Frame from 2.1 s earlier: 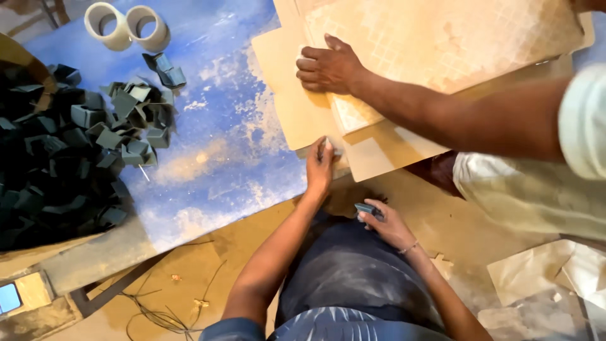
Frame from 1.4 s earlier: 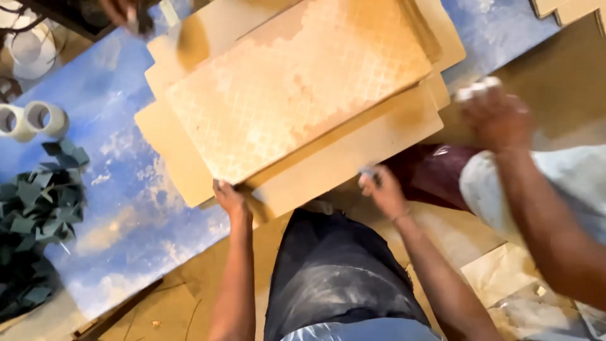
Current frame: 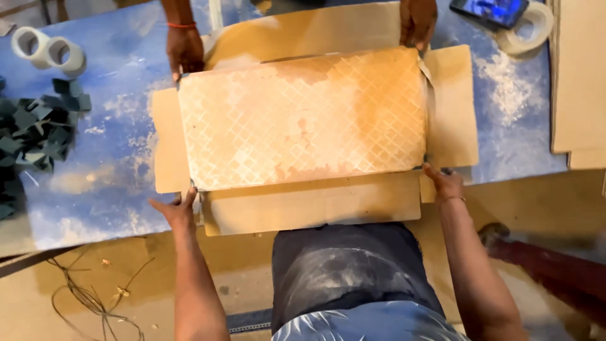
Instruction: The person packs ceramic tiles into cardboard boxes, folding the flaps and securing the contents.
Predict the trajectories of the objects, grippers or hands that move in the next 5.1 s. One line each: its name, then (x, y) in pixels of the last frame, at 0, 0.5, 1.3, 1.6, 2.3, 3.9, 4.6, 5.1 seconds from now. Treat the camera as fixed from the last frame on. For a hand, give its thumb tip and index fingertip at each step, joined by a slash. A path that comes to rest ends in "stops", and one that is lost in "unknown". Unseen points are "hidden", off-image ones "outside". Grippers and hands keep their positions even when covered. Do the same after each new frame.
die-cut cardboard box: (308, 123) (318, 121) (303, 122) (306, 124) (302, 121) (280, 14) hidden hidden
die-cut cardboard box: hidden hidden hidden hidden hidden hidden (314, 114) (321, 125)
stack of ceramic tiles: (305, 120) (313, 119) (313, 119) (313, 119) (300, 124) (282, 5) hidden hidden
left hand: (194, 189)/(154, 199) (199, 191)/(171, 186) (215, 212)/(197, 177) (210, 199)/(206, 171) (146, 212)/(179, 202) (307, 151)/(291, 136) (289, 189)/(296, 141) (278, 194)/(291, 163)
right hand: (425, 164)/(436, 163) (433, 166)/(440, 165) (408, 185)/(417, 148) (413, 174)/(420, 145) (426, 195)/(409, 164) unknown

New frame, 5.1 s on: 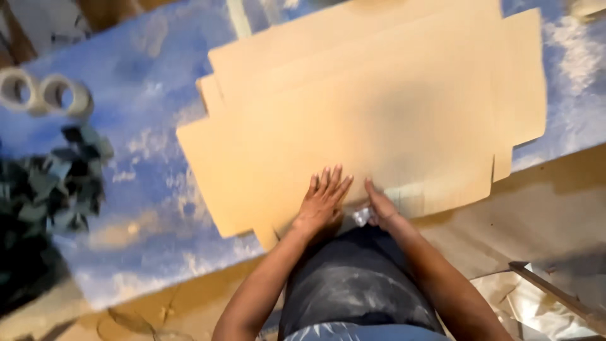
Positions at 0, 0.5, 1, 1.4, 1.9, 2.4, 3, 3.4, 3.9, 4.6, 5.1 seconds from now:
dark plastic corner protector: hidden hidden hidden hidden hidden (119, 180) (210, 240) (223, 272) (293, 284) (353, 266) (311, 255)
dark plastic corner protector: hidden hidden hidden hidden hidden hidden (209, 237) (222, 289) (304, 288) (368, 282) (323, 258)
left hand: (339, 209)/(350, 176) (302, 44)/(285, 9) (341, 158)/(332, 127) (323, 247)/(327, 228) (170, 197)/(155, 187) (127, 179)/(126, 177) (203, 231)/(213, 230) (226, 277)/(244, 255) (291, 282)/(300, 275) (348, 271)/(354, 260) (309, 262)/(310, 252)
right hand: (368, 178)/(357, 208) (359, 176)/(353, 209) (369, 160)/(359, 186) (383, 205)/(378, 209) (328, 239)/(326, 240) (239, 243)/(241, 233) (227, 234)/(207, 225) (231, 281)/(222, 272) (304, 293)/(306, 288) (362, 292)/(370, 278) (323, 267)/(324, 253)

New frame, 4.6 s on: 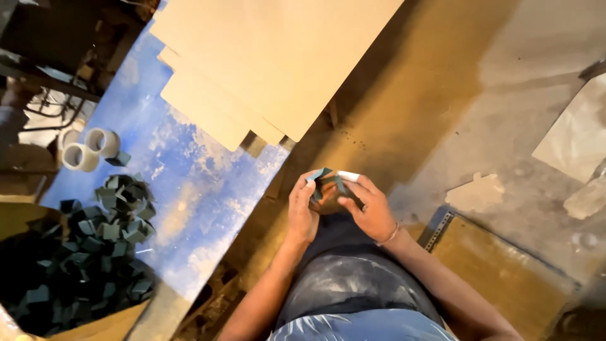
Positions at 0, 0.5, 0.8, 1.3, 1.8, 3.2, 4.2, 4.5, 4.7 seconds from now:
dark plastic corner protector: (318, 177) (311, 199) (260, 262) hidden hidden (282, 208) (244, 163) (259, 175) (264, 174)
dark plastic corner protector: (342, 186) (336, 200) (399, 233) (384, 226) (389, 221) (400, 198) (420, 40) outside outside
left hand: (311, 182)/(321, 172) (307, 205)/(313, 198) (264, 257)/(263, 263) (286, 244)/(285, 240) (311, 235)/(309, 230) (283, 212)/(282, 204) (243, 162)/(239, 156) (252, 171)/(255, 165) (255, 174)/(257, 166)
right hand: (341, 198)/(342, 181) (337, 208)/(339, 197) (392, 232)/(401, 233) (376, 227)/(382, 225) (379, 223)/(386, 223) (389, 202)/(402, 196) (411, 45)/(413, 37) outside outside

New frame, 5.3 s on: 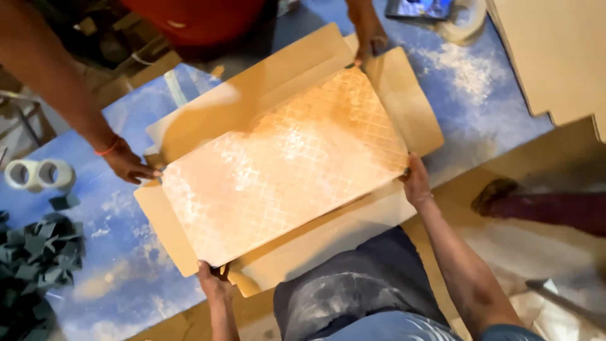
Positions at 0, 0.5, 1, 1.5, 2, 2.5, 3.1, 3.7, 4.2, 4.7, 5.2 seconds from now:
die-cut cardboard box: (289, 166) (289, 166) (289, 166) (289, 166) (290, 166) (286, 172) (287, 172) (284, 179) (290, 177) stops
stack of ceramic tiles: (287, 166) (290, 167) (284, 161) (282, 164) (282, 173) (282, 173) (282, 173) (282, 173) (282, 173) (288, 180) (282, 186)
dark plastic corner protector: (407, 170) (413, 169) (408, 161) (416, 152) hidden hidden hidden hidden hidden hidden hidden
left hand: (199, 262)/(204, 254) (210, 261)/(218, 256) (205, 262)/(211, 252) (218, 262)/(215, 260) (221, 265)/(216, 271) (231, 280)/(218, 252) (238, 277)/(211, 258) (235, 282)/(206, 266) (221, 284)/(216, 268) (245, 299)/(240, 287) (250, 248)/(226, 272)
right hand: (413, 155)/(402, 151) (416, 157)/(405, 152) (414, 149)/(404, 146) (415, 153)/(414, 145) (411, 160)/(416, 157) (411, 183)/(404, 145) (416, 152)/(404, 136) (400, 135)/(397, 140) (434, 161)/(421, 138) (391, 190)/(389, 152) (456, 106)/(481, 82)

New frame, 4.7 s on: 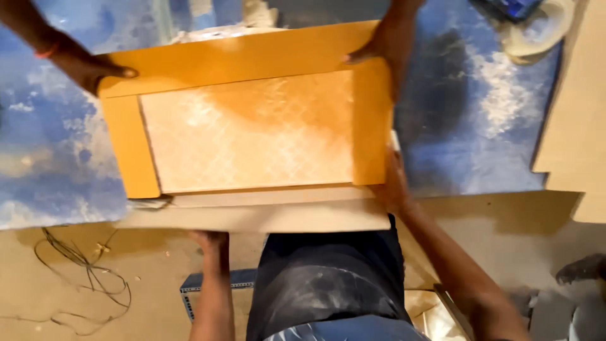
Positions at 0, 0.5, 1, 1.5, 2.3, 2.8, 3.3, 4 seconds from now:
die-cut cardboard box: (251, 133) (260, 125) (239, 116) outside hidden hidden hidden hidden
die-cut cardboard box: hidden (604, 122) outside outside (268, 99) (256, 109) (266, 120) (275, 80)
stack of ceramic tiles: (251, 133) (250, 127) (233, 116) outside hidden hidden hidden hidden
left hand: (176, 217)/(177, 201) (196, 173)/(164, 184) (181, 162)/(146, 164) (328, 217)/(337, 197) (231, 178)/(235, 138) (218, 47)/(207, 12) (215, 133)/(216, 109) (213, 233)/(221, 222)
right hand: (359, 182)/(378, 143) (478, 127)/(522, 113) (544, 111)/(576, 94) (581, 173)/(572, 160) (281, 207)/(277, 188) (268, 171)/(277, 189) (277, 156)/(274, 178) (277, 261)/(280, 269)

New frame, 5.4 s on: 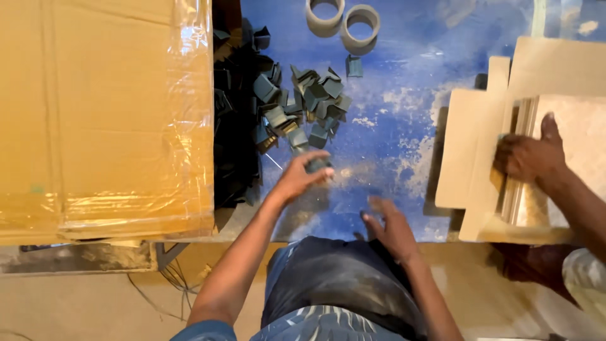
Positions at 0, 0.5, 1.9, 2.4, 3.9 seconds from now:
dark plastic corner protector: (317, 165) (363, 216) (413, 192) (388, 200) (384, 187)
dark plastic corner protector: hidden (406, 236) (523, 297) (605, 226) outside
left hand: (330, 171)/(323, 153) (370, 223)/(377, 209) (424, 198)/(411, 182) (396, 197)/(385, 181) (386, 189)/(380, 184)
right hand: (366, 217)/(372, 199) (410, 236)/(407, 228) (535, 297)/(533, 291) outside outside

